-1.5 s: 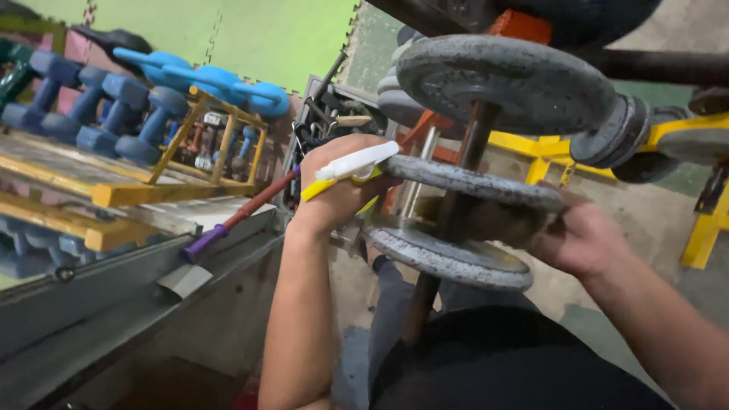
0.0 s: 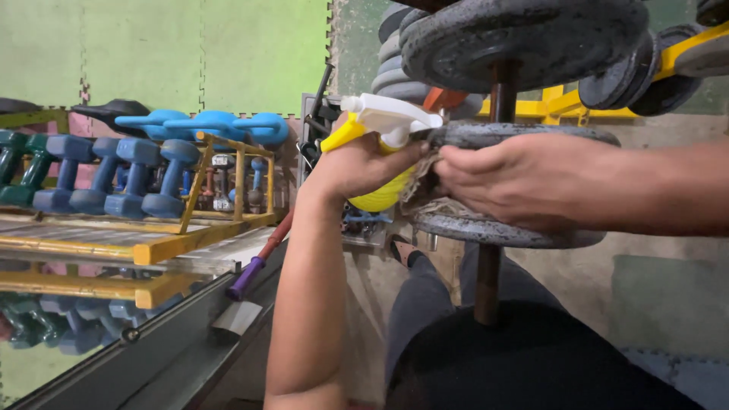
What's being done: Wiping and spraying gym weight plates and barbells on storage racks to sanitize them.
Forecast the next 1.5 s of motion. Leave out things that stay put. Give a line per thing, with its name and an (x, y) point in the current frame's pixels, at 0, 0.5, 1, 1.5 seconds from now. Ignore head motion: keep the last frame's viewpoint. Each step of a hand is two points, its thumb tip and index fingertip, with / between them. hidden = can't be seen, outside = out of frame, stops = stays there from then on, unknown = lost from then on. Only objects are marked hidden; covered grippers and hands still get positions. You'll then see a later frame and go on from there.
yellow spray bottle with white trigger head: (383, 162) (382, 159) (391, 163) (397, 172)
beige cleaning rag: (429, 191) (428, 198) (458, 187) (617, 196)
left hand: (426, 152)/(421, 126) (430, 156)/(429, 121) (437, 164)/(433, 129) (440, 176)/(431, 138)
right hand: (501, 193)/(441, 178) (481, 181)/(474, 160) (551, 193)/(513, 164) (700, 210)/(665, 204)

